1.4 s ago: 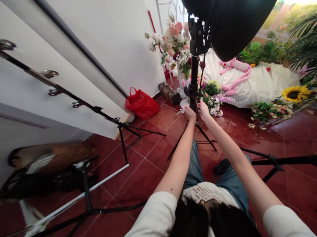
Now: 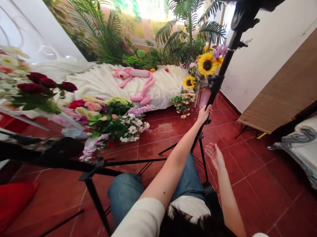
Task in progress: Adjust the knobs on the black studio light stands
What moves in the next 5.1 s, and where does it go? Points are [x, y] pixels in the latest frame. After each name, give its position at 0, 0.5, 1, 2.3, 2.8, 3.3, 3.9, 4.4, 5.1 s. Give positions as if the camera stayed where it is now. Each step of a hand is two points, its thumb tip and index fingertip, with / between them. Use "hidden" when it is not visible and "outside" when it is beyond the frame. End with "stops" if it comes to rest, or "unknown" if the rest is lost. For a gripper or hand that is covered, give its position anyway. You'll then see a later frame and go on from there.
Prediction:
black light stand with yellow-centered LED lamp: [216, 87] [215, 90] [215, 91] [215, 94] [211, 103] stops
left hand: [212, 103]/[211, 110] [211, 104]/[210, 112] [212, 104]/[210, 112] [202, 102]/[212, 111] [201, 103]/[209, 106] [200, 104]/[210, 110] [199, 104]/[210, 112] [200, 104]/[209, 113] [205, 106]/[210, 114]
right hand: [214, 142]/[210, 143] [211, 120]/[212, 123] [209, 120]/[211, 121] [208, 91]/[214, 76] [202, 108]/[204, 98] [209, 118]/[212, 106] [207, 123]/[210, 127] [211, 118]/[210, 129] [207, 124]/[210, 126]

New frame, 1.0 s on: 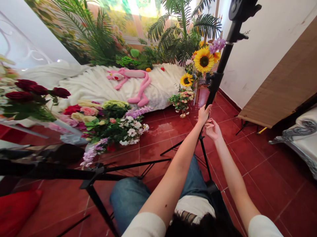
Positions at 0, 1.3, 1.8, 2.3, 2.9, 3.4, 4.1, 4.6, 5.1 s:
black light stand with yellow-centered LED lamp: [213, 89] [214, 92] [210, 102] [209, 104] stops
left hand: [211, 103]/[210, 111] [201, 100]/[211, 110] [200, 102]/[209, 104] [199, 103]/[209, 109] [198, 103]/[210, 110] [199, 103]/[209, 111] [204, 105]/[210, 113] stops
right hand: [209, 119]/[211, 120] [206, 89]/[212, 73] [201, 107]/[203, 96] [209, 118]/[212, 104] [207, 122]/[210, 126] [211, 117]/[210, 128] [207, 123]/[211, 125] [207, 121]/[210, 127] [208, 117]/[209, 129]

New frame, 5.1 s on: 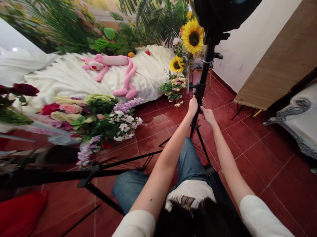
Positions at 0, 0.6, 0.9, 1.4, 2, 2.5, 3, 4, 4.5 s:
black light stand with dome reflector lamp: [50, 177] [50, 177] [50, 177] outside outside outside outside outside hidden
black light stand with yellow-centered LED lamp: [201, 90] [166, 127] stops
left hand: [195, 91]/[203, 98] [149, 138]/[154, 139] [56, 179]/[70, 177] outside [6, 172]/[1, 174] [7, 172]/[5, 174] [8, 171]/[4, 174] [13, 172]/outside [2, 176]/outside
right hand: [200, 105]/[203, 117] [202, 101]/[203, 113] [185, 106]/[185, 114] [29, 155]/[61, 160] [5, 170]/[24, 160] outside/[11, 164] [9, 169]/[6, 166] outside unknown

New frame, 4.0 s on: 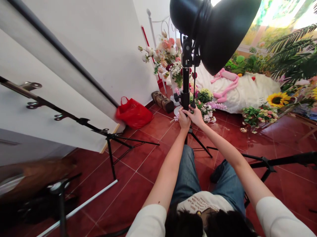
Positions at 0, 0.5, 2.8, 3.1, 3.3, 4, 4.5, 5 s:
black light stand with dome reflector lamp: [186, 91] [185, 80] [185, 83] [186, 82] [186, 84] [186, 85] [205, 119] [205, 119]
left hand: [188, 110]/[183, 107] [188, 110]/[184, 107] [188, 110]/[185, 107] [188, 110]/[185, 107] [188, 110]/[185, 108] [190, 110]/[185, 108] [202, 138]/[198, 133] [284, 153]/[284, 151]
right hand: [182, 110]/[184, 110] [183, 84]/[181, 80] [192, 104]/[189, 107] [191, 103]/[190, 109] [190, 102]/[194, 109] [194, 118]/[197, 119] [245, 161]/[246, 160] [286, 189]/[282, 186]

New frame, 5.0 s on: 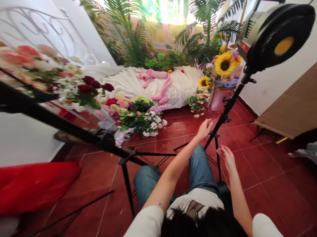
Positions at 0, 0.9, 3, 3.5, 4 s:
black light stand with yellow-centered LED lamp: [229, 105] [229, 105] [231, 102] [238, 91] [239, 89]
left hand: [212, 123]/[212, 121] [228, 113]/[226, 110] stops
right hand: [222, 148]/[222, 147] [232, 119]/[232, 121] [228, 107]/[229, 106] [237, 93]/[236, 91] [242, 92]/[239, 89]

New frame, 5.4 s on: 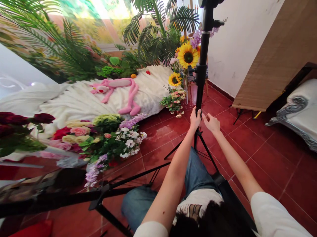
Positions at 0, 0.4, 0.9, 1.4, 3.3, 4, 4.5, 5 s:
black light stand with dome reflector lamp: [52, 201] [52, 201] [52, 201] [52, 201] [52, 201] outside hidden outside
black light stand with yellow-centered LED lamp: [201, 82] [201, 83] [200, 83] [200, 84] [181, 139] stops
left hand: [199, 110]/[199, 107] [199, 110]/[199, 107] [199, 110]/[198, 107] [200, 110]/[200, 110] [73, 195]/[87, 189] outside/[17, 200] outside/[12, 205] outside/[16, 202]
right hand: [202, 115]/[205, 121] [203, 113]/[203, 120] [201, 116]/[205, 118] [201, 116]/[204, 118] [186, 121]/[185, 128] [21, 193]/[55, 189] unknown

